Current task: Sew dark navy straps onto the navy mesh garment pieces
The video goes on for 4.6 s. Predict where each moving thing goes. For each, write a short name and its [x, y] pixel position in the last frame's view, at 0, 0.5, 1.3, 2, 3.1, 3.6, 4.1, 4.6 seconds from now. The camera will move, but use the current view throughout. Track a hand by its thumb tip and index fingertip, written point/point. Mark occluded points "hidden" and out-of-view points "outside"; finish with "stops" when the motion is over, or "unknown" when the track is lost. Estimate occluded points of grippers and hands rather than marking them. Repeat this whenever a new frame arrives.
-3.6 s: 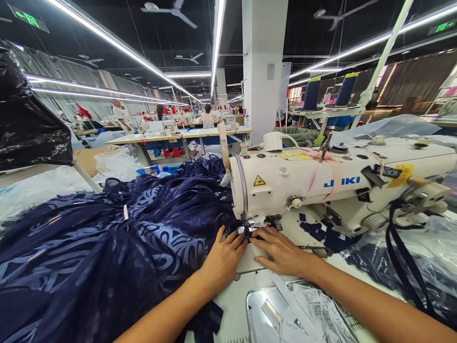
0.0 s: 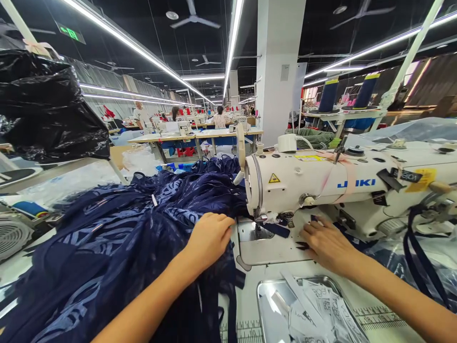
navy mesh garment strap: hidden [229, 309] [223, 254] [239, 262] [269, 270] [265, 243] [265, 249] [265, 252]
white care label: hidden hidden hidden hidden hidden hidden [313, 305] [315, 317]
left hand: [229, 229]/[235, 228] [221, 323]/[231, 321] [217, 253]/[213, 261] [231, 263]/[237, 265] [265, 273]/[261, 280] [261, 247]/[262, 247] [269, 256]/[268, 259] [268, 258]/[268, 262]
right hand: [307, 247]/[303, 243] [306, 248]/[307, 252] unknown

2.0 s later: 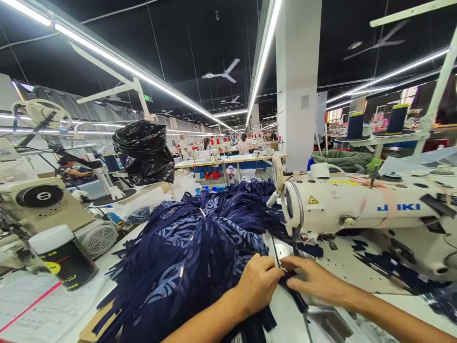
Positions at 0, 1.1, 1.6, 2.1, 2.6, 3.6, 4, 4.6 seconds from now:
navy mesh garment strap: [284, 274] [318, 280] [309, 260] [310, 265] [311, 268] [315, 276] stops
white care label: hidden hidden hidden [373, 330] outside [320, 280] [316, 281] [317, 283]
left hand: [277, 273]/[283, 277] [314, 281]/[312, 289] [305, 262]/[306, 263] [315, 271]/[314, 276] [315, 274]/[314, 279] [327, 279]/[328, 298] [323, 280]/[319, 289] [325, 286]/[320, 290]
right hand: [288, 278]/[278, 268] [346, 280]/[351, 296] [386, 318]/[386, 325] outside outside [323, 282]/[313, 269] [321, 265]/[320, 270] [318, 278]/[325, 284]

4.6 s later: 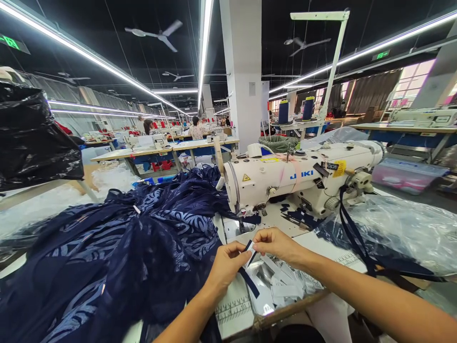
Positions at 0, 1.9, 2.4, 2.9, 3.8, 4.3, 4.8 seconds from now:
navy mesh garment strap: [248, 250] [244, 238] [247, 229] [238, 240] [240, 240] [240, 233] [240, 233]
white care label: [251, 252] [246, 238] hidden hidden hidden hidden hidden
small navy fabric tab: hidden hidden hidden [257, 229] [254, 235] [259, 229] [332, 222]
left hand: [255, 253]/[253, 257] [249, 235]/[244, 242] [248, 231]/[245, 239] [239, 242]/[236, 250] [239, 243]/[237, 250] [234, 236]/[238, 242] [233, 235]/[237, 240]

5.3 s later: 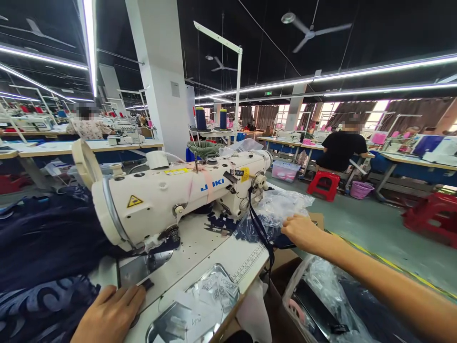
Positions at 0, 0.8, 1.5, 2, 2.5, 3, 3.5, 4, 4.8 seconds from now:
small navy fabric tab: hidden hidden [176, 272] [177, 281] [175, 276] [176, 278] [229, 258] [276, 241] hidden
right hand: [287, 234]/[287, 240] [200, 212]/[193, 213] [189, 269]/[178, 276] [184, 271]/[173, 281] [173, 271]/[171, 272] [178, 281]/[173, 279] [220, 253]/[220, 259] [279, 239]/[277, 241] [199, 214]/[193, 214]

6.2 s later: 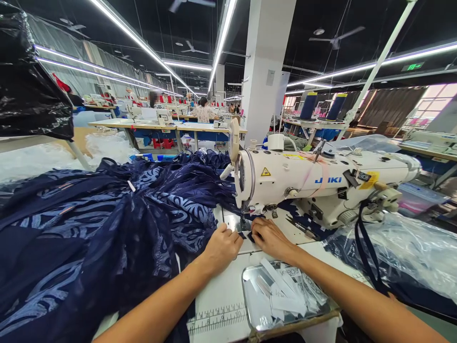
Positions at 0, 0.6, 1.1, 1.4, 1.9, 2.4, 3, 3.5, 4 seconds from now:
navy mesh garment strap: [241, 235] [242, 235] [243, 235] [243, 235] [242, 238] [244, 231] [244, 227] [245, 224] [241, 226]
small navy fabric tab: [251, 235] [249, 235] [250, 235] [248, 237] [247, 234] [249, 232] [249, 227] [250, 225] [246, 226]
left hand: [237, 237]/[235, 246] [239, 239]/[239, 244] [241, 239]/[238, 244] [241, 240]/[239, 246] [241, 248]/[240, 251] [248, 238]/[250, 238] [249, 233]/[249, 237] [248, 230]/[249, 235] [232, 232]/[242, 233]
right hand: [256, 233]/[254, 240] [250, 232]/[251, 238] [250, 233]/[249, 240] [250, 239]/[244, 242] [254, 241]/[246, 241] [260, 230]/[246, 227] [258, 228]/[245, 224] [258, 226]/[245, 223] [254, 237]/[247, 234]

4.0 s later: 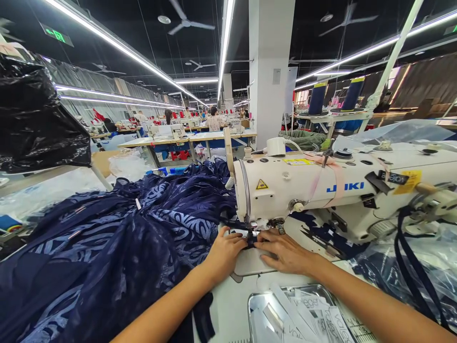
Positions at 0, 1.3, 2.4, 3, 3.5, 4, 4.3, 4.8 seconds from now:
left hand: [238, 248]/[249, 249] [243, 254]/[253, 249] [243, 245]/[246, 239] [241, 238]/[245, 232] [241, 238]/[245, 232] [242, 237]/[246, 230] [243, 234]/[245, 228] [242, 233]/[244, 229]
right hand: [263, 254]/[254, 250] [264, 251]/[255, 250] [262, 246]/[254, 234] [278, 252]/[269, 253] [273, 250]/[268, 256] [269, 250]/[265, 256] [268, 250]/[264, 254] [273, 242]/[265, 245]

